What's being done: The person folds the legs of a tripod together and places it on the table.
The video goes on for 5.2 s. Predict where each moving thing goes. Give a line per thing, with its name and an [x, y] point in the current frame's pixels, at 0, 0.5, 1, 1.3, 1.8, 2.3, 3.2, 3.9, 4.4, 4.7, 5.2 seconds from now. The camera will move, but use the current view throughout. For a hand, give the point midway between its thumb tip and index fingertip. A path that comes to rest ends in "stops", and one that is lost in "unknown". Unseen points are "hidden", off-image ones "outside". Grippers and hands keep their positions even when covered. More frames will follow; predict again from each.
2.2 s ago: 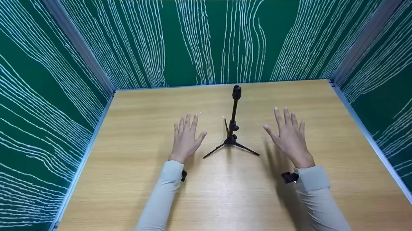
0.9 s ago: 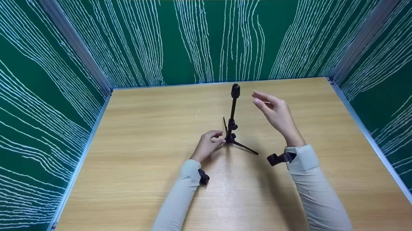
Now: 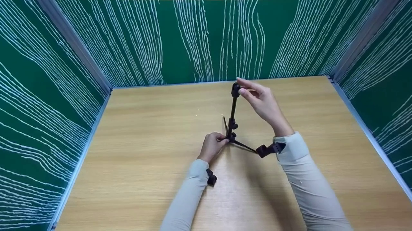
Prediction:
right hand: [247, 84] [244, 86] [242, 89] [242, 89] [243, 88] [243, 89] [242, 95] [242, 96] [242, 96] [240, 108] [239, 109]

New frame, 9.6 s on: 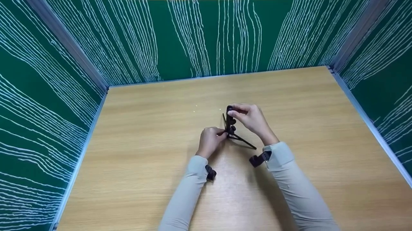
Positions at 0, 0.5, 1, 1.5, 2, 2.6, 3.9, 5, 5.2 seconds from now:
right hand: [237, 108] [237, 108] [237, 108] [238, 108] [239, 107] [236, 108] [237, 109] [247, 127] [246, 132]

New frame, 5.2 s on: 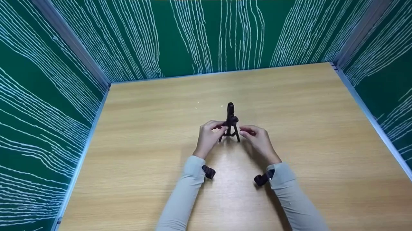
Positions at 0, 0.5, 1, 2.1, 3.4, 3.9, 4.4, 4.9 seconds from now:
right hand: [248, 129] [246, 135] [245, 135] [244, 134] [240, 135] [240, 135] [240, 135] [238, 137]

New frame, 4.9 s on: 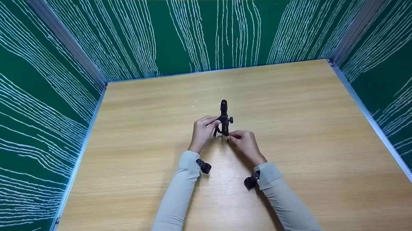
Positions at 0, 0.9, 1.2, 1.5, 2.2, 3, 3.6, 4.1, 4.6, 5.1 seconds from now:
left hand: [228, 117] [228, 116] [228, 115] [227, 117] [230, 126] stops
right hand: [236, 135] [231, 137] [230, 137] [232, 135] [243, 124] [241, 125] [241, 127] stops

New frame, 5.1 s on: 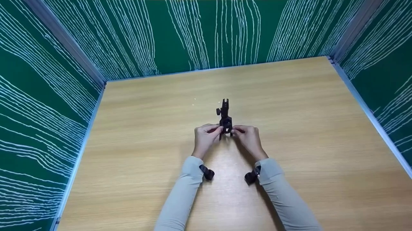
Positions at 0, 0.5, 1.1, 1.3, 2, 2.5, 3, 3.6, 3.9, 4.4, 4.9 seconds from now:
right hand: [240, 128] [239, 129] [237, 133] [235, 134] [231, 137] [234, 135] [244, 130] [243, 129] stops

